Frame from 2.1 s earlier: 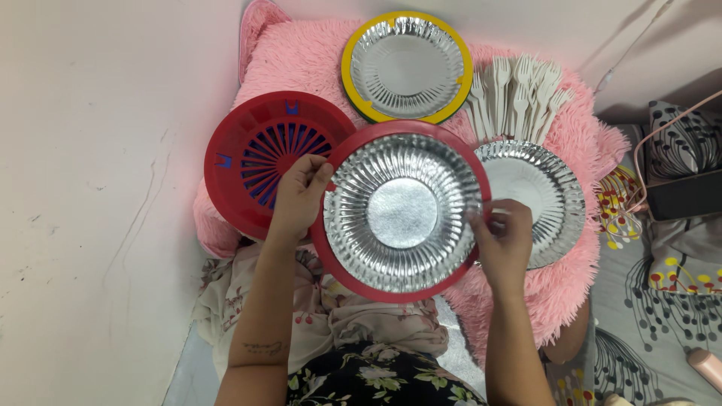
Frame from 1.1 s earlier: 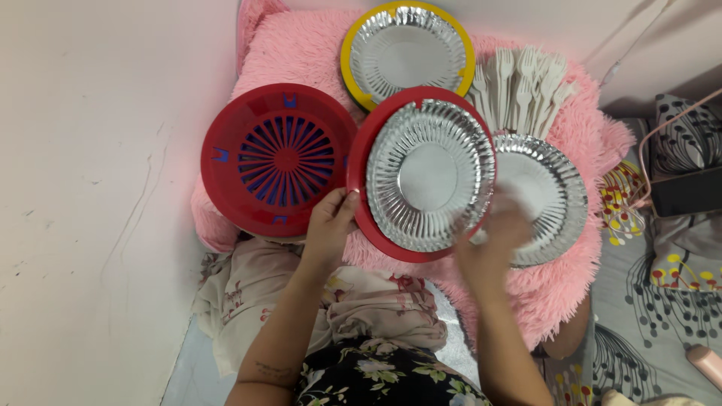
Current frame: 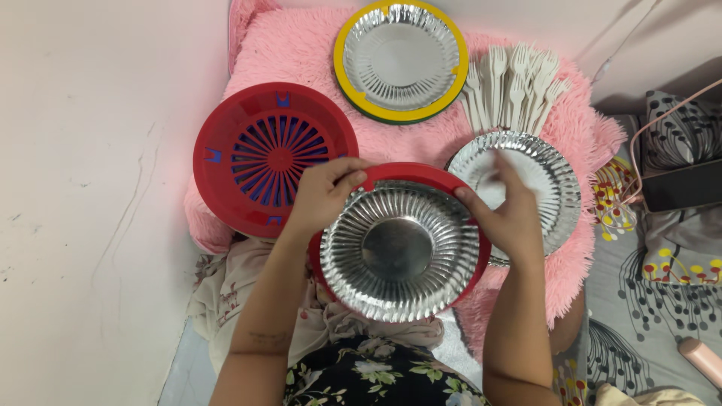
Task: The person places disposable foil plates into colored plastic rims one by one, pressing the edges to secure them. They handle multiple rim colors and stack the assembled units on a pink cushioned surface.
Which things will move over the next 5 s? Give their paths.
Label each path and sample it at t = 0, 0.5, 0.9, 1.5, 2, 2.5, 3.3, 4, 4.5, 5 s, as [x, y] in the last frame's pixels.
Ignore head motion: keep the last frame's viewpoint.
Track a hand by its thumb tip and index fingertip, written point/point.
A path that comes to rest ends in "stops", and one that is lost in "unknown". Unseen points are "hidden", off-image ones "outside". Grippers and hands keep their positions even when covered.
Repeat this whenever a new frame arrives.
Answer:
red plastic plate holder: [399, 238] [430, 196] [443, 192] [448, 205] [449, 205] [450, 209] [421, 199] [435, 169] [447, 164] [456, 168]
silver foil plate: [398, 249] [428, 199] [444, 195] [450, 207] [450, 210] [451, 212] [418, 203] [432, 176] [443, 173] [454, 174]
left hand: [363, 174]/[365, 164] [348, 172]/[359, 173] [368, 172]/[372, 170] [370, 176]/[381, 176] [374, 180]/[387, 180] [382, 189]/[392, 190] [334, 157]/[346, 147] [344, 188]/[357, 189] [349, 181]/[364, 173] [366, 188]/[377, 186]
right hand: [464, 198]/[495, 165] [515, 176]/[514, 170] [373, 221]/[382, 187] [384, 207]/[390, 186] [391, 201]/[401, 196] [396, 205]/[401, 195] [487, 186]/[508, 156] [501, 186]/[533, 165] [511, 194]/[542, 176] [511, 204]/[542, 190]

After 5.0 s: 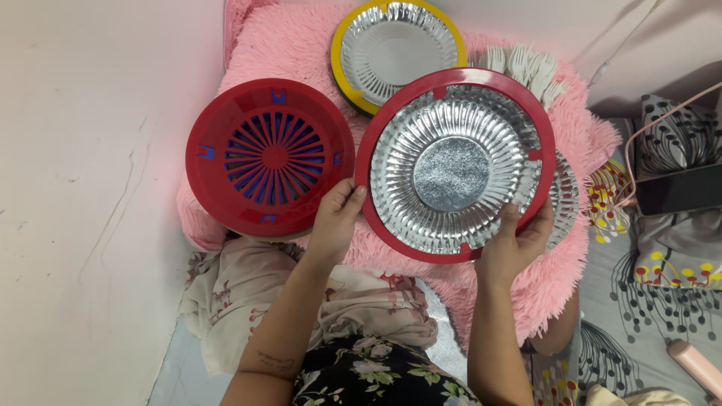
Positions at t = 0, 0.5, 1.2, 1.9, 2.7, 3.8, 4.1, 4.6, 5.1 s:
red plastic plate holder: [455, 166] [466, 194] [456, 195] [457, 188] [411, 171] [408, 40] stops
silver foil plate: [452, 173] [463, 197] [456, 200] [457, 193] [411, 168] [407, 39] stops
red plastic plate holder: [273, 158] [273, 158] [273, 158] [273, 158] [273, 158] [266, 166] [300, 165] [368, 168] [384, 174]
silver foil plate: [564, 201] [564, 201] [564, 201] [564, 201] [564, 201] [535, 201] [551, 197] [432, 144] [407, 136]
left hand: [363, 186]/[374, 184] [370, 185]/[377, 187] [376, 194]/[384, 196] [375, 199]/[385, 200] [343, 175]/[318, 137] [194, 166]/[173, 175] [223, 158]/[218, 154] [304, 146]/[314, 135] [309, 155]/[317, 140]
right hand: [510, 205]/[541, 191] [426, 207]/[455, 176] [378, 226]/[399, 187] [385, 220]/[402, 186] [483, 173]/[498, 157] [565, 237]/[598, 233] [610, 231]/[616, 237] [502, 186]/[511, 172] [481, 183]/[490, 166]

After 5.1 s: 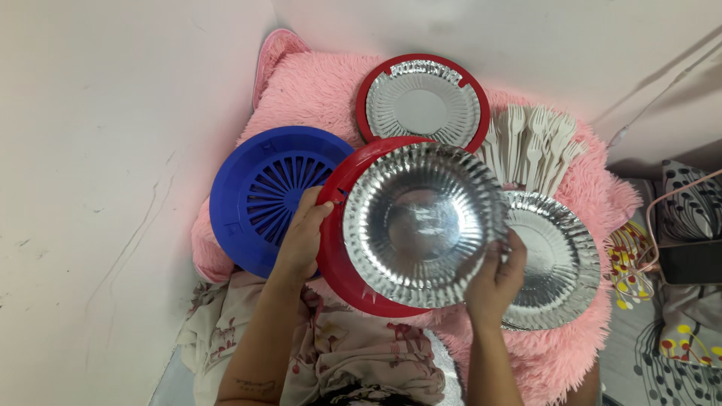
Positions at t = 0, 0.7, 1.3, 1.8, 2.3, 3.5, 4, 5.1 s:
red plastic plate holder: [397, 227] [412, 223] [403, 256] [435, 270] [444, 264] [433, 264] [435, 258] [446, 243]
silver foil plate: [425, 224] [419, 224] [404, 258] [437, 282] [449, 274] [441, 274] [441, 265] [450, 249]
left hand: [326, 205]/[335, 190] [348, 217]/[346, 189] [345, 193]/[339, 159] [382, 212]/[392, 216] [377, 213]/[383, 219] [381, 207]/[383, 216] [370, 206]/[374, 215] [388, 201]/[385, 202]
right hand: [494, 245]/[503, 229] [476, 242]/[488, 229] [477, 244]/[492, 204] [425, 236]/[438, 209] [384, 250]/[407, 213] [375, 252]/[385, 228] [395, 253]/[420, 222] [385, 240]/[400, 211]

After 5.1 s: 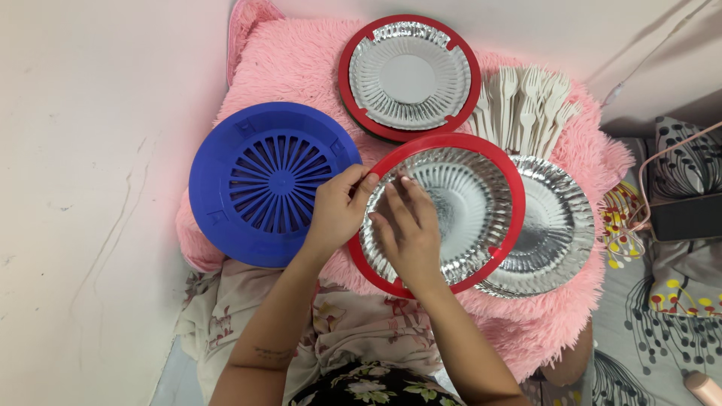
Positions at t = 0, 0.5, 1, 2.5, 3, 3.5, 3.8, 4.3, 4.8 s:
red plastic plate holder: [437, 215] [421, 231] [424, 233] [427, 258] [431, 255] [435, 239] stops
silver foil plate: [437, 219] [423, 233] [426, 234] [429, 260] [429, 257] [431, 241] stops
left hand: [375, 177]/[373, 177] [373, 176]/[372, 186] [367, 172]/[370, 194] [387, 204]/[391, 202] [379, 198]/[381, 198] [373, 206]/[374, 199] [368, 198]/[373, 199] [369, 199]/[377, 204] [367, 192]/[376, 202]
right hand: [374, 217]/[388, 185] [367, 220]/[378, 189] [373, 221]/[378, 191] [471, 205]/[451, 183] [452, 192]/[435, 172] [459, 181]/[439, 162] [390, 224]/[394, 203] [369, 237]/[381, 208] [370, 231]/[378, 207]

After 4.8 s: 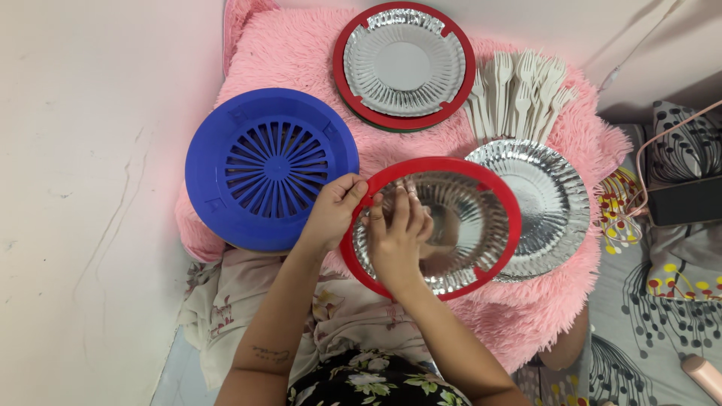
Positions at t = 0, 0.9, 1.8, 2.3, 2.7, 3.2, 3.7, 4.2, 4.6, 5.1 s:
red plastic plate holder: [431, 229] [394, 197] [400, 60] stops
silver foil plate: [431, 232] [394, 197] [401, 59] stops
blue plastic plate holder: [274, 168] [274, 168] [274, 170] [276, 177] [336, 180] [369, 186] [375, 192] [393, 197] [403, 240] [411, 222]
silver foil plate: [525, 208] [525, 208] [525, 208] [515, 219] [548, 204] [394, 182] [378, 196] [388, 197] [398, 245] [407, 227]
left hand: [365, 182]/[374, 191] [328, 166]/[321, 157] [200, 182]/[182, 180] [193, 163]/[195, 171] [265, 146]/[264, 159] [282, 145]/[287, 177] [292, 152]/[303, 159] [326, 173]/[321, 165] [351, 182]/[355, 160] [356, 176]/[354, 190]
right hand: [368, 220]/[376, 196] [477, 212]/[488, 180] [495, 121]/[514, 108] [573, 227]/[590, 230] [622, 224]/[641, 227] [472, 195]/[486, 182] [444, 202]/[454, 192] [449, 207]/[497, 169] [464, 212]/[481, 161] [460, 183]/[479, 141]

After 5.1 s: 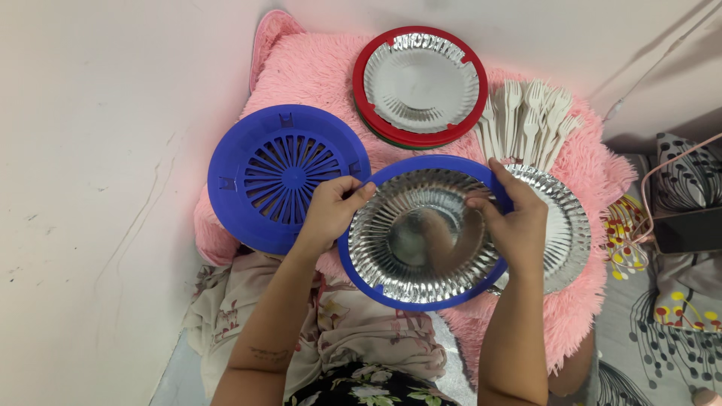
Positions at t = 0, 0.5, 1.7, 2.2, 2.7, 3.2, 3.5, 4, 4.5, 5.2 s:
blue plastic plate holder: [425, 232] [433, 240] [427, 251] [427, 256] [445, 264] [446, 259] [430, 224] [433, 263] [437, 234] [440, 224]
silver foil plate: [424, 236] [432, 241] [425, 253] [428, 261] [444, 268] [447, 262] [431, 227] [433, 266] [436, 236] [441, 226]
left hand: [373, 187]/[369, 201] [373, 183]/[368, 195] [373, 220]/[367, 183] [406, 206]/[397, 210] [396, 203]/[399, 206] [396, 203]/[401, 208] [362, 190]/[362, 184] [395, 203]/[396, 205] [381, 184]/[378, 200] [372, 184]/[375, 190]
right hand: [471, 199]/[491, 160] [382, 227]/[388, 195] [492, 217]/[513, 189] [455, 206]/[459, 179] [391, 233]/[419, 208] [389, 229]/[411, 203] [439, 229]/[452, 196] [484, 222]/[488, 189] [448, 205]/[463, 174] [379, 226]/[384, 195]

